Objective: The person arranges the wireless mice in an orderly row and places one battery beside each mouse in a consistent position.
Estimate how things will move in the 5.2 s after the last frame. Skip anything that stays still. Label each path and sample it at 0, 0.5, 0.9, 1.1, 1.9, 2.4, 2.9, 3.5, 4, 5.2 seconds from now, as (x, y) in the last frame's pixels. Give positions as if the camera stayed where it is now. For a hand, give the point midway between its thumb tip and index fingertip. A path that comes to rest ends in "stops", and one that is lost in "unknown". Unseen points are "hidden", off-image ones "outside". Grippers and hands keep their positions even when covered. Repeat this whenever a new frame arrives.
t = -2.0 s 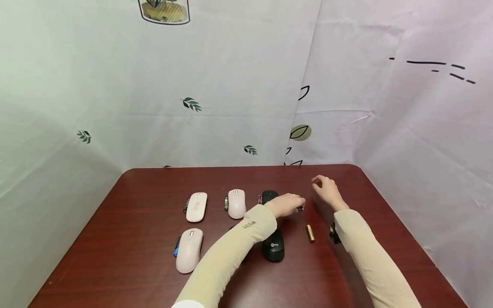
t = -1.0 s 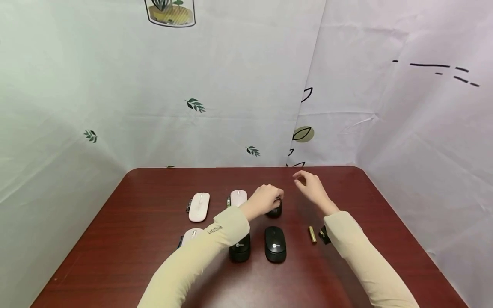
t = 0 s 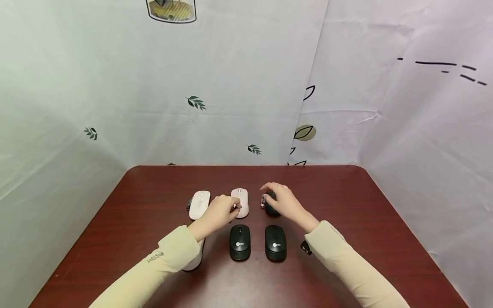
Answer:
black battery: (236, 207) (231, 218) (227, 227) (226, 230) (226, 237) (226, 240) stops
left hand: (236, 211) (224, 224) (223, 231) (224, 234) (225, 237) (224, 238) (223, 238) (224, 234) (223, 230) (263, 223)
right hand: (258, 194) (242, 222) (231, 240) (231, 244) (232, 247) (232, 246) (232, 246) (232, 245) (229, 248) (277, 209)

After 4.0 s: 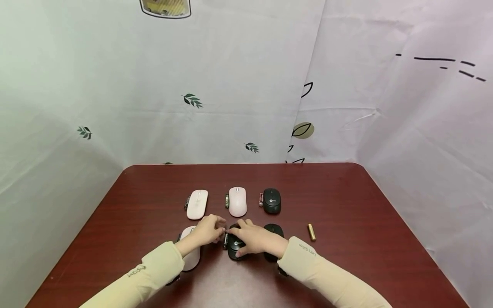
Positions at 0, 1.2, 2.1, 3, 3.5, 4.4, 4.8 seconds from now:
gold battery: (311, 232) (311, 232) (311, 232) hidden hidden (316, 233) (299, 223)
left hand: (221, 230) (262, 222) (305, 232) (320, 241) (314, 244) (309, 241) (294, 231)
right hand: (228, 248) (276, 208) (296, 196) (309, 194) (308, 195) (302, 192) (296, 193)

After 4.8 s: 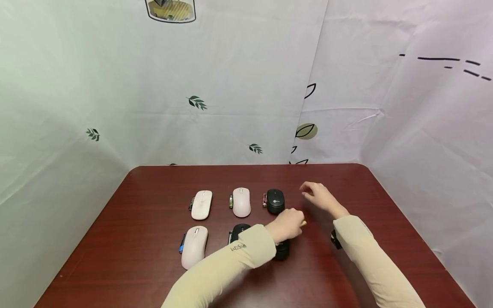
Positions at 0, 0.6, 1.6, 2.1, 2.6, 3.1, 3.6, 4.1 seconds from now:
gold battery: (303, 223) (268, 205) (263, 220) (262, 230) (261, 241) stops
left hand: (297, 231) (268, 209) (261, 226) (262, 235) (261, 239) (262, 240) (263, 241) (261, 233)
right hand: (300, 193) (291, 196) (269, 239) (270, 243) (271, 244) (271, 244) (271, 244) (268, 238)

